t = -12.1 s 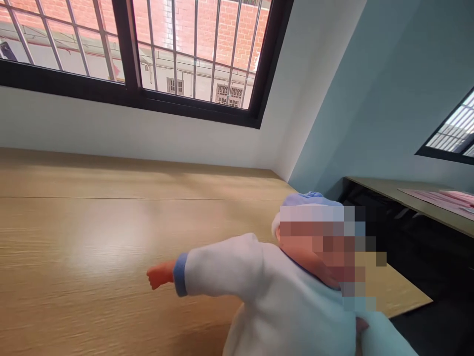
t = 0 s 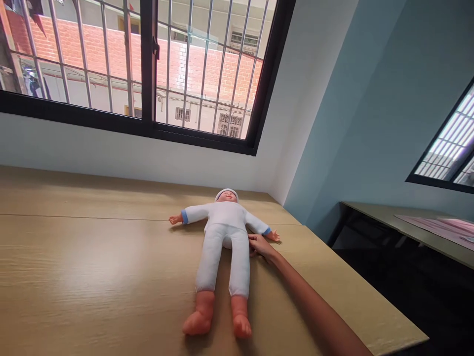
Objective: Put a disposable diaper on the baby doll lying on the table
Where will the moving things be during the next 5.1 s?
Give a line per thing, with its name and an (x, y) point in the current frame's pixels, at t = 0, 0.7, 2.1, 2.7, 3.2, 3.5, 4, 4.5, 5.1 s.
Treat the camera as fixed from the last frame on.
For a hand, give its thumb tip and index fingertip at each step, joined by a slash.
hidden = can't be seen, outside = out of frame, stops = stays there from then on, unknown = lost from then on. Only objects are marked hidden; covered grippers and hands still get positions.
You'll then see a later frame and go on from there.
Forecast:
baby doll in white outfit: (227, 223) (227, 223) (227, 223) (227, 223) (223, 223) (218, 221) (219, 210) (223, 209) (223, 210)
white disposable diaper: hidden (302, 355) hidden (303, 293) (303, 293) (313, 303) (289, 296) (207, 279) (216, 280)

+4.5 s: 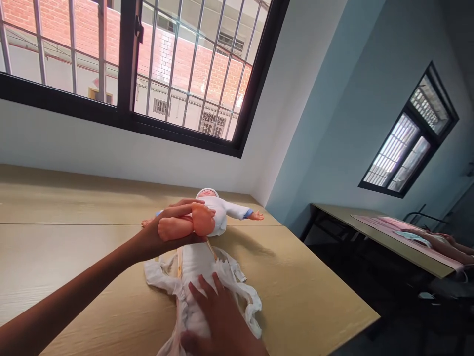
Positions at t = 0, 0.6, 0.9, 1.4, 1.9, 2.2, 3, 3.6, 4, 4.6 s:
white disposable diaper: (199, 292) (207, 292) (208, 283) (209, 284) (207, 283) (206, 283) (207, 282) (209, 284) (208, 285) (208, 277)
left hand: (207, 238)/(212, 218) (207, 236)/(211, 216) (208, 238)/(212, 217) (208, 242)/(214, 220) (210, 246)/(216, 223) (209, 246)/(215, 223) (211, 248)/(217, 225) (212, 251)/(218, 230) (213, 252)/(218, 232) (187, 208)/(192, 200)
right hand: (177, 355)/(188, 289) (189, 290)/(201, 258) (190, 272)/(200, 247) (244, 235)/(240, 230) unknown

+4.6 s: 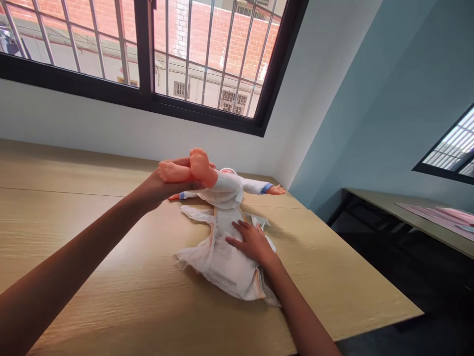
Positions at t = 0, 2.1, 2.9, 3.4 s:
baby doll in white outfit: (226, 188) (234, 203) stops
left hand: (208, 181)/(212, 174) (246, 284)/(252, 281) (215, 247)/(212, 258) (210, 246)/(206, 257)

